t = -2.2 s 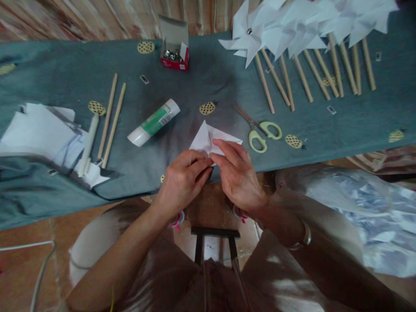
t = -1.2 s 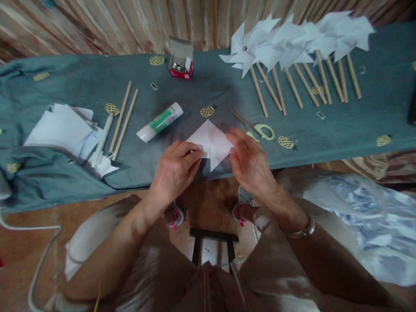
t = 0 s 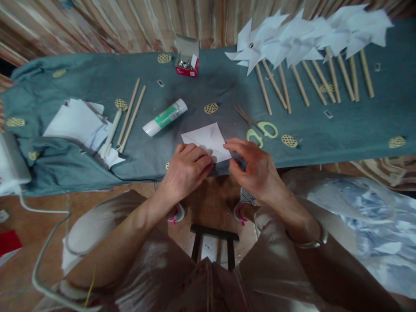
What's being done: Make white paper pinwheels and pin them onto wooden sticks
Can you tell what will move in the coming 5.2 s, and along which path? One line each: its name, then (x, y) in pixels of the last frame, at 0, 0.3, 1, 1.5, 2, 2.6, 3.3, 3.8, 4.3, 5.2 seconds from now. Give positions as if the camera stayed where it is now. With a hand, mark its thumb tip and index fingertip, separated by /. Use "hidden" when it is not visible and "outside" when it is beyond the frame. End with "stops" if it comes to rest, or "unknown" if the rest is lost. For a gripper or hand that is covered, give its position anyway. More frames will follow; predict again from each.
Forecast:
left hand: (213, 165)/(214, 162) (208, 163)/(210, 163) (207, 172)/(210, 170) (210, 172)/(214, 169) (211, 173)/(215, 169) (211, 170)/(215, 167) (211, 170)/(215, 168) (211, 170)/(216, 167) (212, 171)/(215, 168) (205, 158)/(213, 158)
right hand: (235, 161)/(222, 149) (229, 165)/(222, 153) (217, 158)/(214, 162) (216, 158)/(213, 163) (217, 158)/(215, 162) (219, 157)/(216, 162) (218, 158)/(212, 159) (218, 159)/(208, 159) (217, 165)/(205, 158) (234, 156)/(223, 145)

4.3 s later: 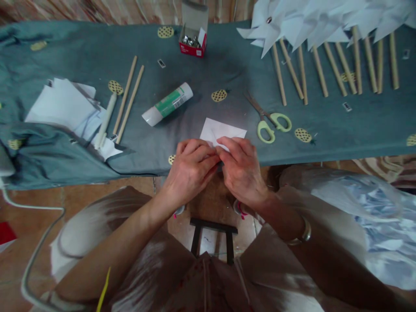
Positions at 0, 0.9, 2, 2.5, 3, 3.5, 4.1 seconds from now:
left hand: (218, 166)/(222, 163) (212, 151)/(220, 152) (212, 162)/(215, 159) (219, 168)/(226, 158) (216, 165)/(224, 160) stops
right hand: (224, 159)/(211, 152) (244, 150)/(232, 138) (235, 158)/(233, 158) (227, 150)/(224, 154) (224, 147)/(222, 152) (228, 149)/(225, 154) (227, 150)/(223, 154)

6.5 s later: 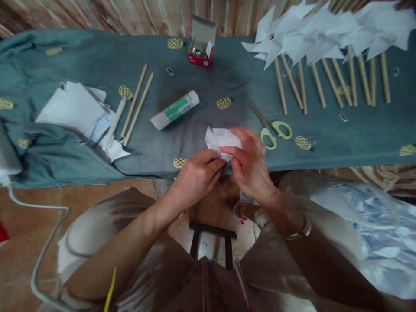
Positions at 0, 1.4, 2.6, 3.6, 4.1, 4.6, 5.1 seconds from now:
left hand: (221, 167)/(226, 164) (227, 162)/(229, 157) (212, 161)/(216, 161) (224, 168)/(225, 162) (223, 164)/(224, 161) (223, 161)/(226, 154) (221, 162)/(227, 157)
right hand: (234, 157)/(218, 151) (248, 141)/(236, 133) (236, 164)/(226, 154) (241, 169)/(231, 158) (242, 166)/(235, 159) (232, 154)/(230, 156) (230, 152)/(229, 154)

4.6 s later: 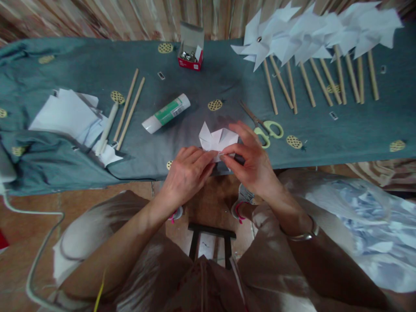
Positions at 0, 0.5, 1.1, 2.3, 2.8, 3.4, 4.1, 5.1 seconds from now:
left hand: (214, 163)/(217, 155) (213, 164)/(219, 159) (211, 162)/(216, 159) (210, 161)/(216, 159) (213, 163)/(217, 158) (211, 163)/(217, 158) (201, 156)/(209, 152) (205, 149)/(205, 149)
right hand: (224, 155)/(221, 158) (221, 153)/(221, 156) (224, 154)/(222, 155) (222, 154)/(214, 153) (221, 154)/(210, 150) (229, 158)/(215, 150) (239, 147)/(227, 141) (229, 164)/(217, 159)

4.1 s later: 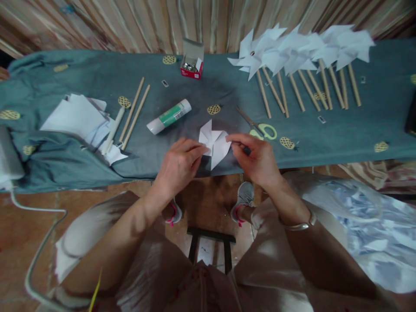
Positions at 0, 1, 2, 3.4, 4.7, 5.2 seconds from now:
left hand: (201, 155)/(208, 152) (205, 149)/(205, 149) stops
right hand: (236, 146)/(225, 141) (228, 163)/(216, 159) (227, 162)/(217, 158) (224, 160)/(211, 148) (243, 151)/(227, 135) (232, 144)/(225, 143)

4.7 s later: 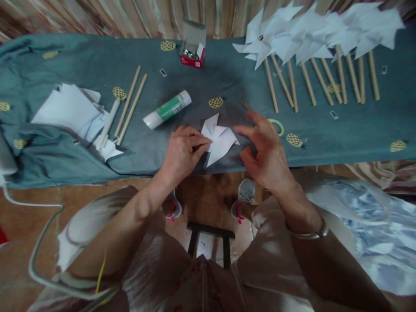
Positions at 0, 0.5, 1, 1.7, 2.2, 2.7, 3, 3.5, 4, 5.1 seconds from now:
right hand: (246, 148)/(229, 131) (234, 141)/(226, 140) (231, 141)/(226, 140) (219, 140)/(214, 143) (218, 141)/(214, 144) (217, 143)/(215, 138) (220, 149)/(226, 139) (223, 148)/(221, 150) (218, 147)/(217, 151) (220, 151)/(215, 149)

